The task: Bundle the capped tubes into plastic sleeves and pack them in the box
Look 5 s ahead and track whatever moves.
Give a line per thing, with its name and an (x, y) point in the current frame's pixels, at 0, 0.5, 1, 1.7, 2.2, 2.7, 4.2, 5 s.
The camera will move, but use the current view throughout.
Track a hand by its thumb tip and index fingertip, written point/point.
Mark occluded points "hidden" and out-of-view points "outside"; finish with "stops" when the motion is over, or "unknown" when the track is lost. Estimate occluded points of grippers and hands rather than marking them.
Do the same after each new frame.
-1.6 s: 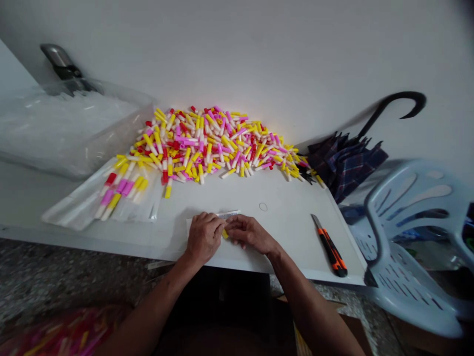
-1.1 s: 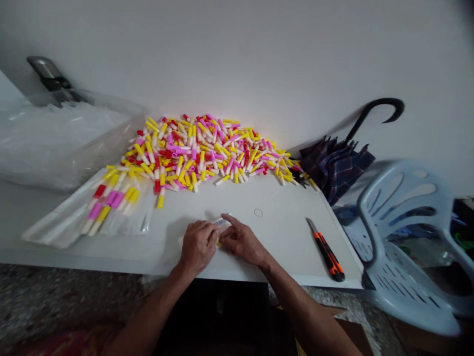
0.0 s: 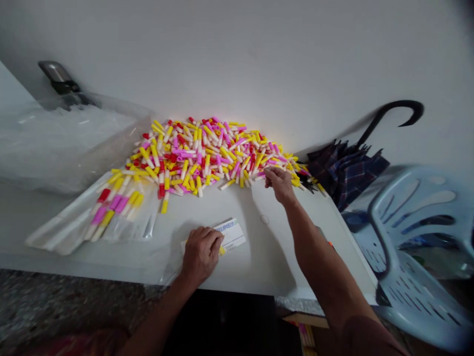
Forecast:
pink-capped tube: (261, 175) (257, 214) (237, 234) hidden hidden hidden hidden hidden
yellow-capped tube: hidden hidden hidden hidden hidden hidden (255, 180) (225, 235)
right hand: (265, 168)/(264, 173) (256, 220)/(257, 216) (247, 240)/(245, 242) (236, 248)/(235, 242) (238, 251)/(237, 238) (232, 259)/(232, 232) (254, 182)/(254, 178) (233, 243)/(230, 243)

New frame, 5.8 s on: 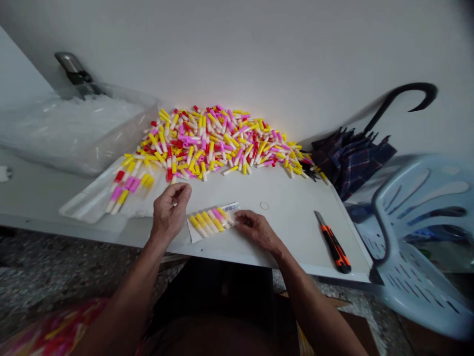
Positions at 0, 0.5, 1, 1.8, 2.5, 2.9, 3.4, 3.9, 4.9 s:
pink-capped tube: (219, 217) (221, 217) (219, 216) (220, 219) (222, 220) (226, 211) (232, 211) (262, 185) (267, 171)
yellow-capped tube: (226, 216) (226, 216) (225, 215) (282, 203) (302, 201) stops
yellow-capped tube: (215, 221) (216, 221) (216, 221) (216, 222) (217, 223) (217, 221) (216, 221) (216, 222) (229, 208)
left hand: (189, 189)/(189, 188) (195, 209)/(193, 206) (218, 231)/(209, 210) (219, 232)/(208, 206) (220, 232)/(209, 207) (219, 230)/(208, 206) stops
right hand: (237, 226)/(234, 217) (237, 222)/(234, 217) (233, 223)/(228, 215) (235, 221)/(232, 223) (231, 229)/(232, 217) (243, 211)/(243, 209) (242, 214)/(244, 214) (236, 218)/(239, 220) (240, 209)/(241, 204)

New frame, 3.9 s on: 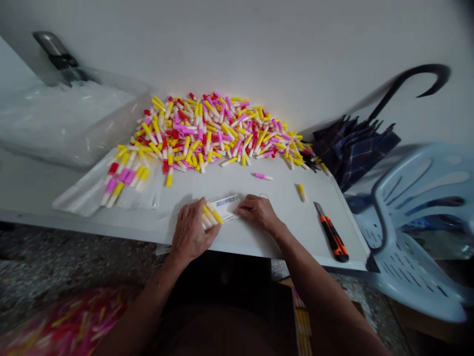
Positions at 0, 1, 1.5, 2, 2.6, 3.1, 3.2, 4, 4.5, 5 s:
pink-capped tube: (261, 176) (266, 162) stops
yellow-capped tube: (215, 214) (228, 200) (237, 201) (271, 193) (265, 202) (229, 208) (228, 210) hidden hidden hidden
left hand: (216, 223)/(206, 197) (214, 223)/(204, 197) (214, 223)/(203, 195) (187, 207)/(175, 191) (224, 211)/(223, 213) (225, 211)/(224, 213) (225, 211)/(224, 212) (223, 210)/(222, 213) (220, 213)/(219, 218) (221, 210)/(220, 212)
right hand: (235, 210)/(238, 212) (238, 200)/(240, 196) (237, 204)/(238, 202) (267, 192)/(268, 189) (268, 207)/(268, 209) (236, 211)/(238, 215) (233, 213)/(233, 216) (231, 227)/(224, 209) (230, 228)/(221, 206) (272, 176)/(271, 170)

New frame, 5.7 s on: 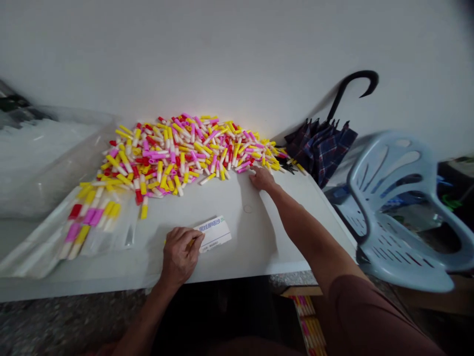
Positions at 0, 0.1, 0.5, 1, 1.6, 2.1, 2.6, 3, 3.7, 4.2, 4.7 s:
pink-capped tube: (246, 169) (246, 168) (246, 169) (247, 180) (211, 230) hidden hidden hidden hidden hidden hidden
red-capped tube: hidden hidden hidden hidden hidden (268, 189) (268, 189) (268, 189) (268, 189) (264, 188) (215, 229)
right hand: (252, 176)/(251, 168) (252, 175)/(251, 166) (251, 172)/(247, 165) (252, 185)/(253, 186) (221, 233)/(224, 238) (217, 245)/(213, 239) (217, 250)/(211, 230) (211, 254)/(202, 232) (268, 202)/(264, 199) (263, 191)/(261, 190) (215, 232)/(213, 230)

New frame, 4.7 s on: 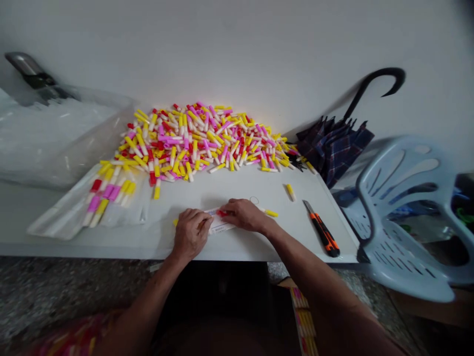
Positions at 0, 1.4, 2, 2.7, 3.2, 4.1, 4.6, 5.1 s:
clear plastic sleeve of tubes: (207, 225) (210, 225) (209, 225) (203, 225) (201, 224) (202, 226) (191, 227) (191, 227)
red-capped tube: (224, 213) hidden hidden hidden hidden hidden (201, 220) hidden
pink-capped tube: hidden hidden hidden hidden (252, 158) (222, 215) (209, 217) (211, 221)
left hand: (212, 218)/(211, 221) (214, 218)/(213, 221) (211, 216)/(210, 221) (208, 216)/(206, 223) (207, 216)/(206, 222) (207, 216)/(207, 221) (176, 200)/(177, 196) (208, 217)/(208, 220)
right hand: (222, 217)/(220, 216) (226, 225)/(225, 224) (221, 234)/(215, 216) (220, 225)/(214, 205) (255, 166)/(248, 161) (228, 218)/(223, 217) (226, 216)/(225, 212) (221, 223)/(217, 215)

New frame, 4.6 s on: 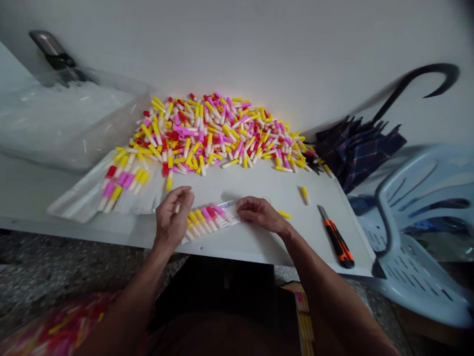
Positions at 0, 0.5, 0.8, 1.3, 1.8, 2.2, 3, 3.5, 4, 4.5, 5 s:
clear plastic sleeve of tubes: (202, 222) (202, 222) (204, 220) (203, 222) (204, 221) (202, 222) (213, 227) (207, 246) (207, 241) (223, 253) (241, 273)
white printed card: (226, 213) (226, 212) (226, 213) (225, 212) (227, 211) (225, 204) (233, 202) (231, 208) (256, 184) stops
pink-capped tube: (209, 219) hidden hidden hidden hidden hidden hidden (211, 239) (210, 233) (229, 250) hidden
yellow-capped tube: (203, 222) hidden hidden hidden hidden hidden hidden (207, 245) (207, 239) (224, 256) hidden
red-capped tube: (215, 217) hidden hidden hidden hidden hidden (226, 220) (216, 233) (214, 226) (235, 243) (251, 265)
pink-capped tube: (221, 214) (223, 218) (221, 218) (221, 219) hidden hidden (231, 215) (219, 229) (219, 219) (240, 235) (259, 257)
left hand: (191, 194)/(191, 190) (219, 213)/(220, 217) (221, 213)/(219, 218) (223, 217)/(223, 218) (223, 212)/(221, 219) (221, 206)/(221, 213) (230, 204)/(219, 192) (228, 224)/(220, 226) (223, 212)/(219, 217) (244, 221)/(241, 230) (268, 239)/(261, 250)
right hand: (239, 215)/(237, 211) (233, 221)/(229, 212) (232, 222)/(228, 214) (230, 230)/(229, 218) (228, 233)/(227, 211) (227, 227)/(231, 204) (238, 205)/(235, 211) (244, 194)/(241, 207) (263, 185)/(260, 189) (256, 230)/(252, 240) (273, 262)/(265, 258)

